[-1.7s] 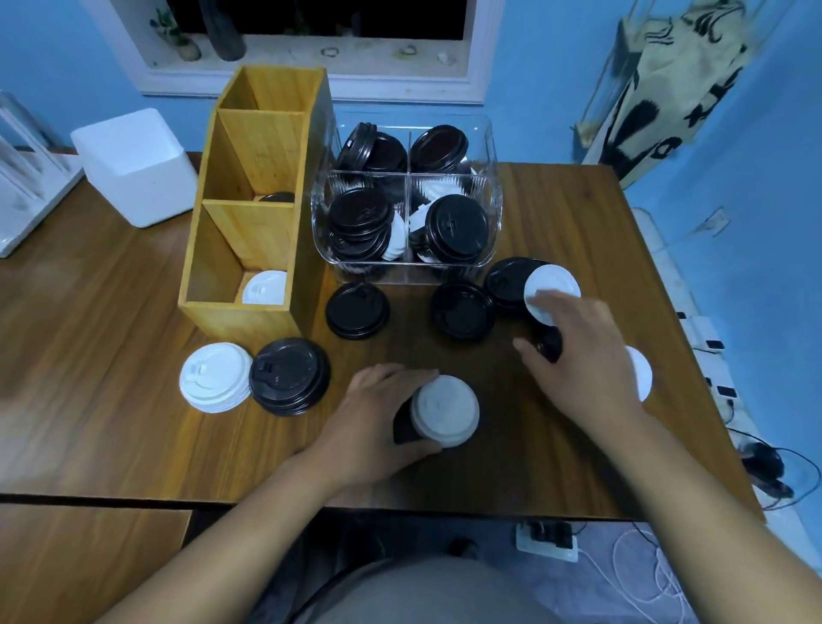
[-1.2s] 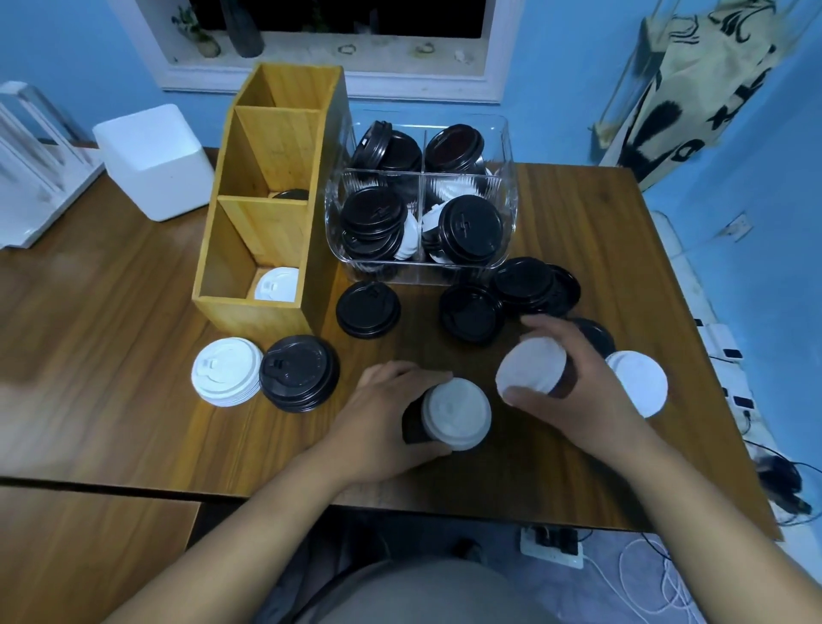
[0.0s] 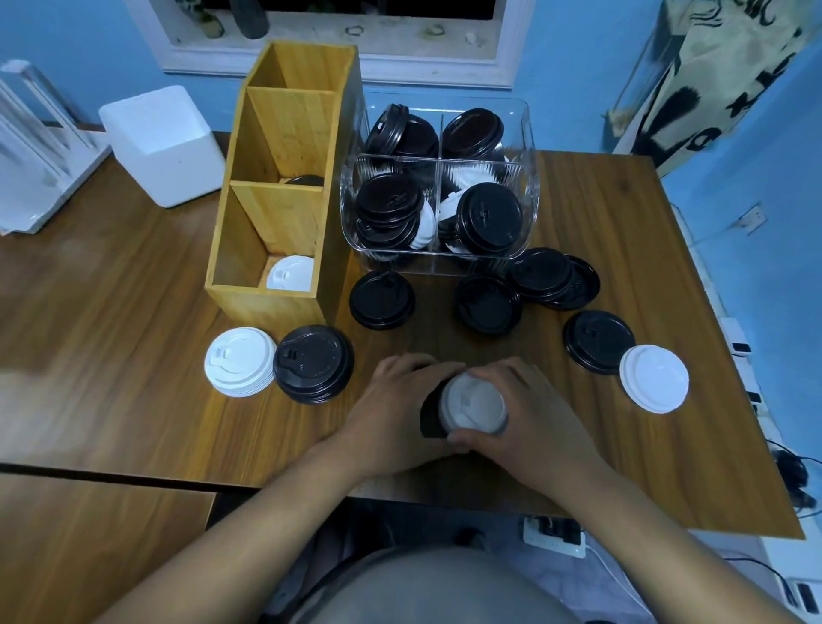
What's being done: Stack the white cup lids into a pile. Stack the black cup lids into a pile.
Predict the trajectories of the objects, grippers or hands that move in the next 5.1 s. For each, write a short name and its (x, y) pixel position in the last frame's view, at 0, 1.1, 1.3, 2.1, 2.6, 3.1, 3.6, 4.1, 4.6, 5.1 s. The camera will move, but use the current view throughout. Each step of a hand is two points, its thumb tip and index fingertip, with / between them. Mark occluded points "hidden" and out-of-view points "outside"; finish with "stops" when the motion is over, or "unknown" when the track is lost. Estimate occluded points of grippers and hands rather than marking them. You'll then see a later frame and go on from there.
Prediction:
short stack of white cup lids: (465, 408) (564, 421) (567, 420) (563, 433) (482, 413) (224, 366) (235, 364) (238, 357) hidden hidden
white cup lid: (475, 404) (569, 412) (570, 413) hidden hidden hidden hidden hidden hidden hidden
white cup lid: (654, 378) (656, 375) (649, 390) (576, 429) (487, 406) (233, 356) (242, 355) (246, 347) stops
black cup lid: (381, 300) (381, 300) (381, 300) (381, 300) (381, 300) (381, 300) (381, 300) (381, 300) (391, 312) (438, 376)
left hand: (469, 447)/(462, 364) (565, 454)/(556, 374) (567, 453)/(560, 371) (573, 465)/(553, 363) (393, 400)/(377, 363) (255, 391)/(210, 332) (265, 394)/(224, 331) (265, 383)/(232, 323) (274, 420)/(204, 346) (429, 429)/(433, 377)
right hand: (450, 442)/(466, 373) (619, 391)/(672, 344) (624, 423)/(649, 354) (565, 454)/(547, 391) (471, 452)/(458, 370) (229, 397)/(214, 327) (215, 384)/(212, 339) (219, 385)/(211, 329) (391, 358)/(385, 330) (498, 343)/(490, 320)

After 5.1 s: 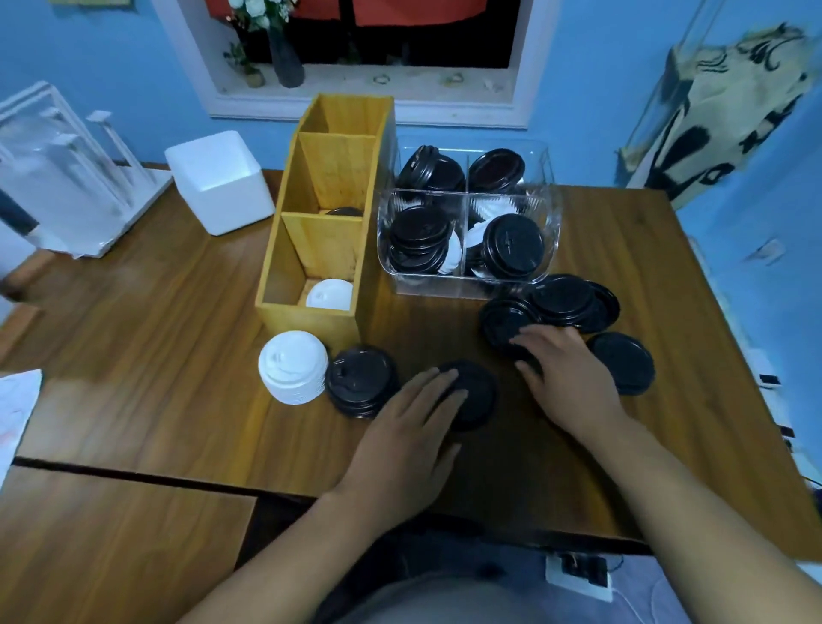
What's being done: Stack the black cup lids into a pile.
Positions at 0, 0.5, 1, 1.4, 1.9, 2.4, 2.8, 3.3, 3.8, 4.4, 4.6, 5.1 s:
black cup lid: (465, 392) (474, 423) (480, 427) (465, 430) hidden hidden hidden hidden hidden hidden hidden hidden
black cup lid: (509, 324) (548, 405) (554, 407) (490, 427) (497, 428) (492, 425) hidden hidden hidden hidden hidden hidden
black cup lid: (622, 363) (622, 363) (622, 363) (622, 363) (622, 363) (589, 382) (491, 424) stops
black cup lid: (563, 297) (563, 297) (563, 297) (563, 297) (563, 297) (563, 297) (563, 297) (563, 297) (561, 297) (560, 303) (561, 337) (570, 409)
left hand: (458, 442)/(461, 392) (478, 457)/(466, 392) (486, 463)/(462, 379) (484, 470)/(463, 378) (486, 466)/(468, 389) (492, 464)/(472, 386) stops
right hand: (522, 362)/(514, 340) (586, 394)/(581, 379) (539, 433)/(555, 368) (479, 460)/(477, 381) (487, 453)/(479, 389) (564, 408)/(582, 355) (470, 447)/(483, 388) (496, 400)/(499, 369) (543, 314)/(558, 261) (544, 332)/(548, 274) (536, 369)/(549, 309) (552, 434)/(562, 378)

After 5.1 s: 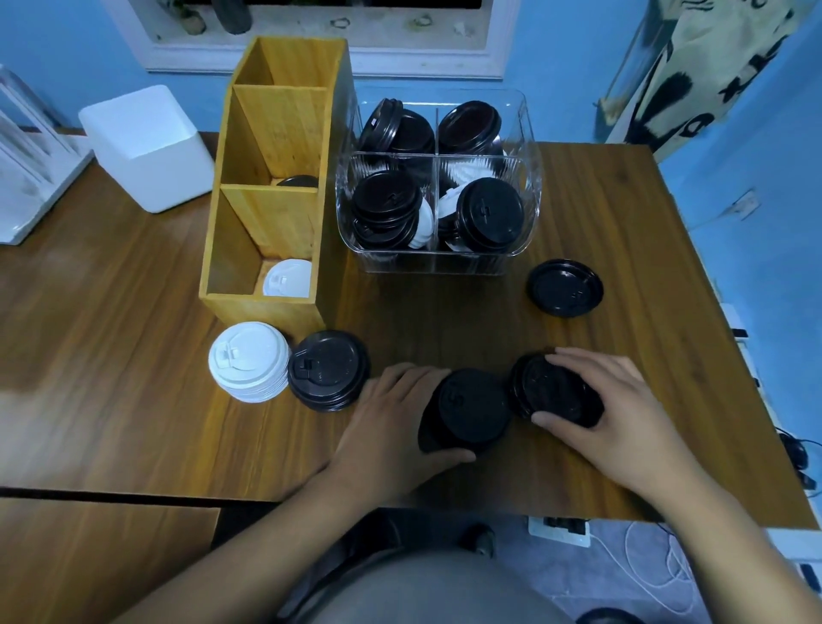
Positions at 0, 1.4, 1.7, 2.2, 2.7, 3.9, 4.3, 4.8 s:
black cup lid: (555, 390) (469, 404) (468, 404) (469, 405) hidden hidden hidden hidden
black cup lid: (565, 287) (540, 336) (531, 371) (543, 363) (470, 407) (346, 363) (349, 374) (323, 362)
left hand: (475, 454)/(447, 370) (475, 452)/(447, 367) (476, 451)/(446, 367) (475, 452)/(446, 365) (475, 452)/(442, 370) (326, 426)/(292, 383) (336, 419)/(294, 373) (254, 400)/(204, 343)
right hand: (537, 420)/(546, 358) (556, 357)/(559, 366) (550, 409)/(559, 426) (529, 393)/(539, 325) (459, 438)/(457, 370) (336, 414)/(299, 339) (314, 408)/(300, 356) (282, 398)/(292, 349)

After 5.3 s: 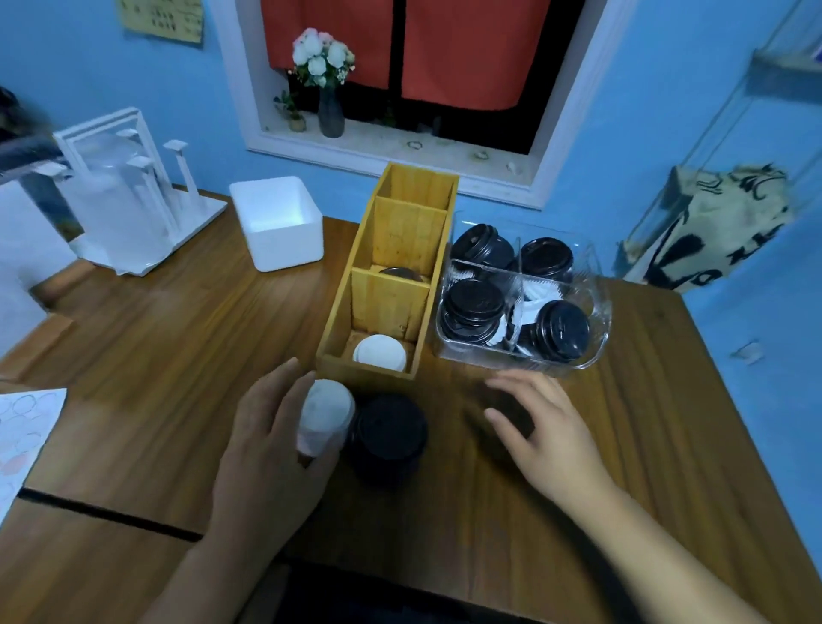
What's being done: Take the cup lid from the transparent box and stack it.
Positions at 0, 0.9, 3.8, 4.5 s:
black cup lid: (563, 329) (579, 422) (566, 455) (566, 455)
bunch of black cup lids: (471, 309) (504, 305) (629, 543) (541, 536)
white cup lid: hidden hidden (747, 467) (765, 544)
left hand: (336, 445)/(309, 380) (528, 339)/(504, 275) (674, 594)/(634, 482) (593, 593)/(553, 487)
right hand: (489, 413)/(489, 385) (572, 450)/(561, 373) (683, 476)/(682, 429) (692, 558)/(688, 518)

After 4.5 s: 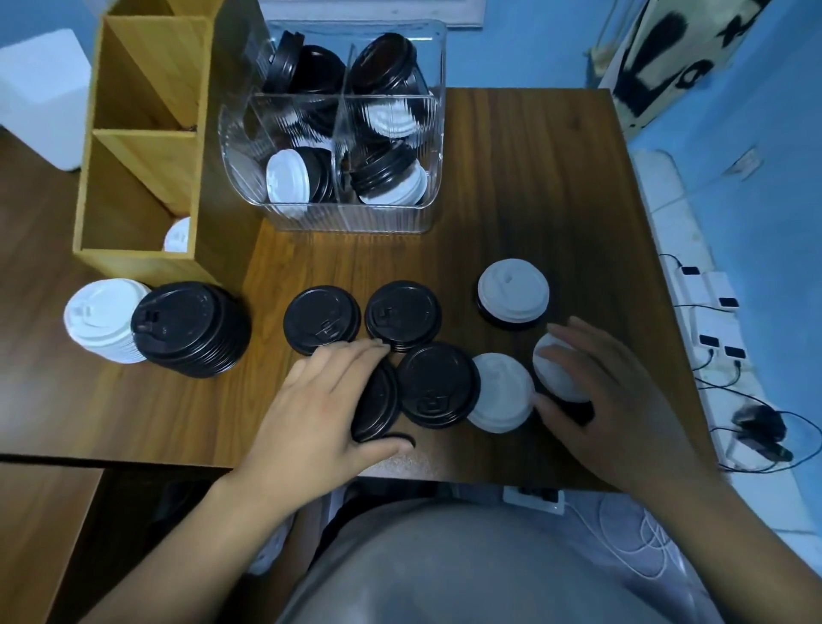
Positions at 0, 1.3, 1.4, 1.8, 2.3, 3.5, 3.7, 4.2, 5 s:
black cup lid: (403, 315) (403, 315) (403, 315) (403, 315) (403, 315) (403, 315) (403, 315) (401, 311) (358, 339)
bunch of black cup lids: (374, 399) (353, 406) (353, 408) (360, 410) (366, 411) (326, 354) (328, 357) (338, 344) (325, 355)
black cup lid: (438, 383) (382, 397) (376, 399) (370, 403) (370, 404) (333, 349) (333, 352) (340, 340) hidden
black cup lid: (321, 320) (321, 320) (321, 320) (321, 320) (321, 320) (325, 363) (326, 365) hidden hidden
white cup lid: (563, 367) (481, 385) stops
left hand: (413, 444)/(383, 348) (386, 437)/(338, 353) (387, 443)/(337, 353) (369, 448)/(345, 369) (315, 382)/(294, 334) (331, 395)/(296, 299) (336, 396)/(307, 305) (339, 382)/(312, 311) (353, 386)/(303, 296)
right hand: (534, 393)/(540, 353) (364, 440)/(366, 356) (353, 442)/(360, 359) (349, 451)/(351, 366) (355, 457)/(351, 367) (336, 390)/(293, 315) (334, 391)/(299, 326) (388, 350)/(357, 272) (361, 373)/(313, 311)

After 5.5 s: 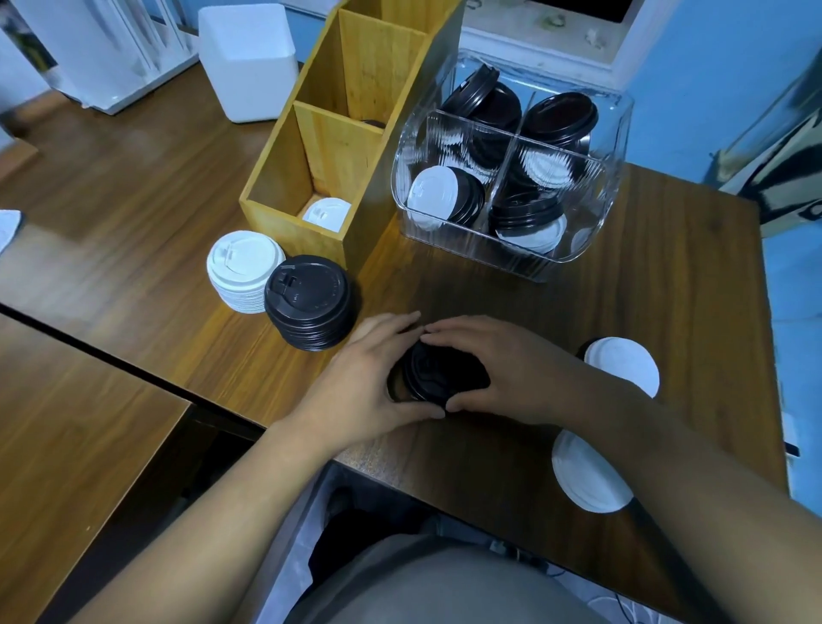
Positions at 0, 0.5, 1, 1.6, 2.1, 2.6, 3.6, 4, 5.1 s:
black cup lid: (450, 368) (458, 324) stops
white cup lid: (593, 470) (593, 470) (608, 470) (544, 422) (542, 421) (542, 425) (557, 446) (556, 450) hidden
white cup lid: (671, 481) (671, 481) (671, 481) (671, 481) (671, 481) (671, 481) (751, 505) (770, 516) (626, 441)
white cup lid: (623, 365) (638, 373) (705, 417) (605, 421) (566, 423) (568, 425) (578, 444) (577, 448) hidden
black cup lid: (583, 351) (583, 351) (583, 351) (583, 351) (583, 351) (583, 351) (583, 351) (583, 351) (604, 387)
left hand: (447, 411)/(424, 326) (451, 367)/(442, 281) (616, 532)/(609, 421) (542, 469)/(535, 361) (542, 461)/(532, 372) (544, 461)/(533, 382) (567, 496)/(560, 395) (546, 497)/(561, 399) (536, 472)/(535, 391)
right hand: (442, 400)/(419, 323) (608, 406)/(612, 327) (658, 450)/(684, 364) (562, 456)/(575, 366) (535, 448)/(547, 377) (533, 458)/(547, 387) (631, 516)/(643, 436) (627, 532)/(643, 481) (611, 430)/(599, 366)

